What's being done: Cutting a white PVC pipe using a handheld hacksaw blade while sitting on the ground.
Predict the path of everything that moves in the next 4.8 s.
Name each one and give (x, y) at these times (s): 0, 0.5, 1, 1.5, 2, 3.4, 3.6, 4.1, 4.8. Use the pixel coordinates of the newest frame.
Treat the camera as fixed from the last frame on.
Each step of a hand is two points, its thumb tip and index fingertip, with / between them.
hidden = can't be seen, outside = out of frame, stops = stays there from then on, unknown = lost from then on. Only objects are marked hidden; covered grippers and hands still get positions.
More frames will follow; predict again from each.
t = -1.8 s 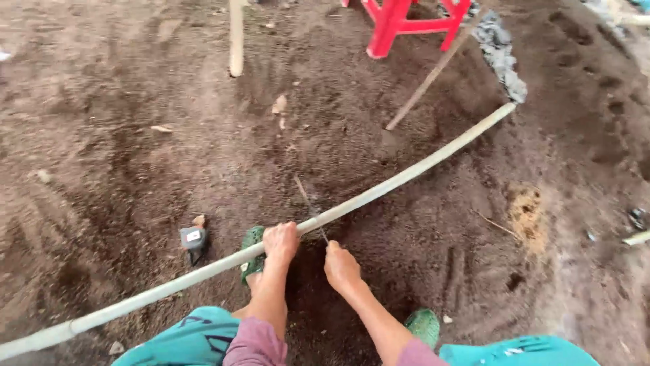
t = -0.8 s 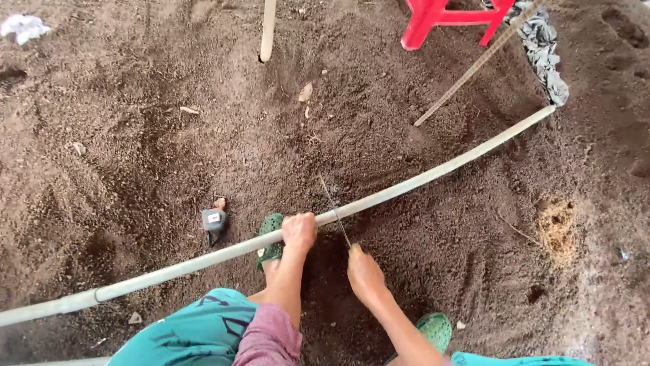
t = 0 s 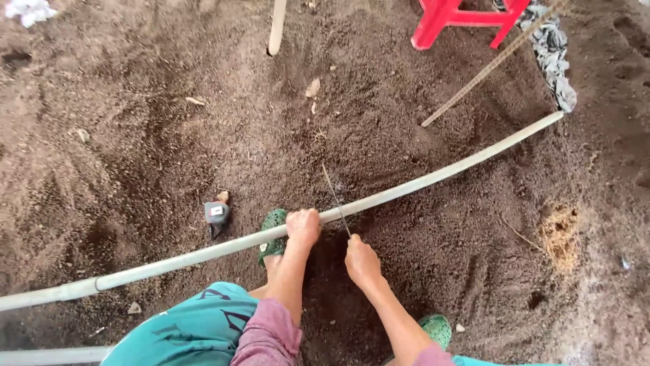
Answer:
thin hacksaw blade: (336, 201) (336, 198) (335, 200) (338, 202) (342, 219) (342, 215) (338, 205) (342, 222) (337, 202)
right hand: (354, 247)/(353, 253) (353, 244)/(353, 251) (354, 247)/(353, 245) (356, 255)/(355, 254) (360, 268)/(360, 273) (356, 258)/(356, 267) (353, 252)/(354, 258) (356, 266)/(357, 274) (352, 249)/(353, 253)

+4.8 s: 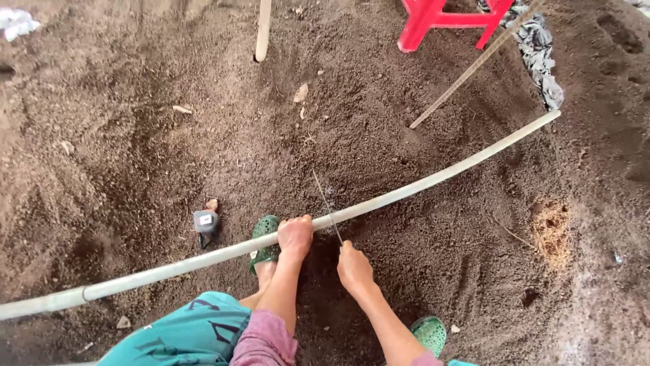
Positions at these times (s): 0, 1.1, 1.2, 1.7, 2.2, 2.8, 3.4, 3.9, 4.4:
thin hacksaw blade: (328, 207) (339, 233) (340, 232) (340, 235) (330, 214) (331, 214) (336, 230) (332, 219) (329, 212)
right hand: (345, 253)/(346, 257) (356, 279)/(358, 289) (357, 279)/(359, 289) (357, 280)/(360, 289) (347, 259)/(348, 267) (349, 262)/(349, 264) (352, 275)/(352, 283) (348, 264)/(348, 272) (347, 260)/(347, 266)

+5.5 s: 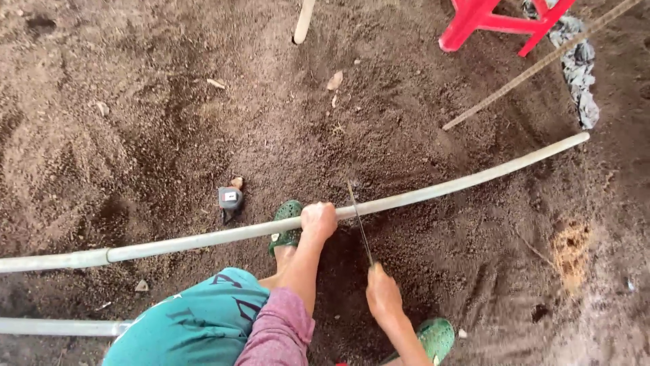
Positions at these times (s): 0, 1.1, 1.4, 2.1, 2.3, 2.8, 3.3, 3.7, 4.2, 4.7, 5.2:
thin hacksaw blade: (361, 224) (351, 206) (352, 212) (356, 225) (351, 207) (348, 205) (350, 214) (351, 213) (346, 214) (346, 208) (344, 198)
long white PVC pipe: (296, 223) (288, 224) (288, 224) (288, 219) (288, 222) (286, 220) (286, 218) (287, 219) (278, 214) (284, 217) (283, 217)
left hand: (329, 217)/(326, 217) (324, 218)/(322, 218) (322, 217)/(319, 218) (322, 213)/(320, 215) (321, 216)/(318, 218) (318, 214)/(316, 215) stops
right hand: (371, 267)/(370, 277) (363, 257)/(362, 262) (367, 258)/(366, 268) (367, 270)/(367, 279) (361, 254)/(363, 262) (359, 252)/(359, 255) (358, 246)/(359, 250) (359, 254)/(361, 257) (358, 261)/(359, 266) (358, 255)/(358, 262) (355, 248)/(356, 254)

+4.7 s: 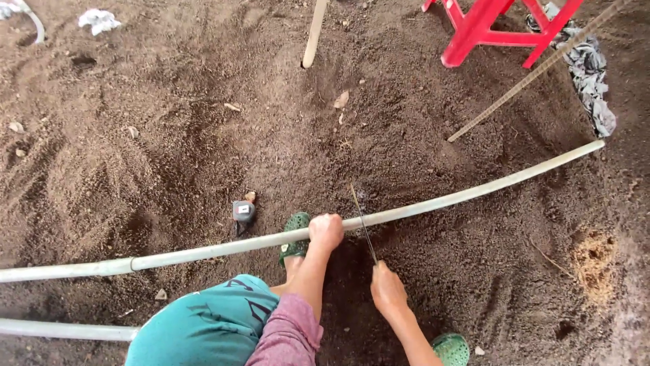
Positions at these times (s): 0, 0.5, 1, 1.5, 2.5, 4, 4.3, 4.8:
thin hacksaw blade: (364, 224) (361, 215) (361, 228) (364, 237) (369, 247) (358, 215) (365, 232) (360, 221)
right hand: (376, 270)/(377, 277) (373, 263)/(374, 269) (375, 274)/(378, 283) (379, 289)/(379, 296) (384, 292)/(384, 301) (371, 259)/(371, 268) (380, 280)/(378, 290) (376, 271)/(374, 278)

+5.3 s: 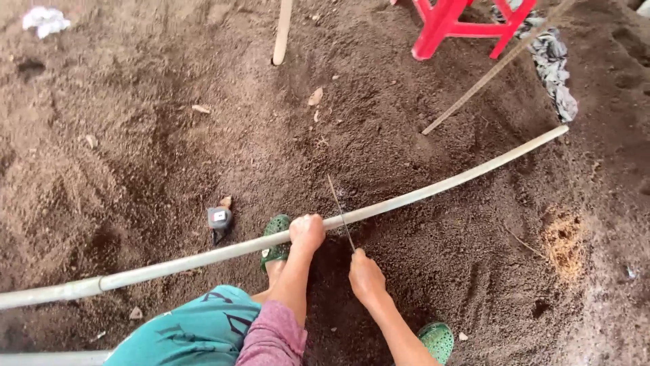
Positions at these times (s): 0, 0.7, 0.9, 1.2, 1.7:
thin hacksaw blade: (341, 213) (349, 236) (342, 216) (347, 232) (343, 217)
right hand: (357, 262)/(358, 270) (366, 283)/(365, 290) (357, 262)/(358, 269) (363, 277)/(364, 284) (357, 264)/(360, 272)

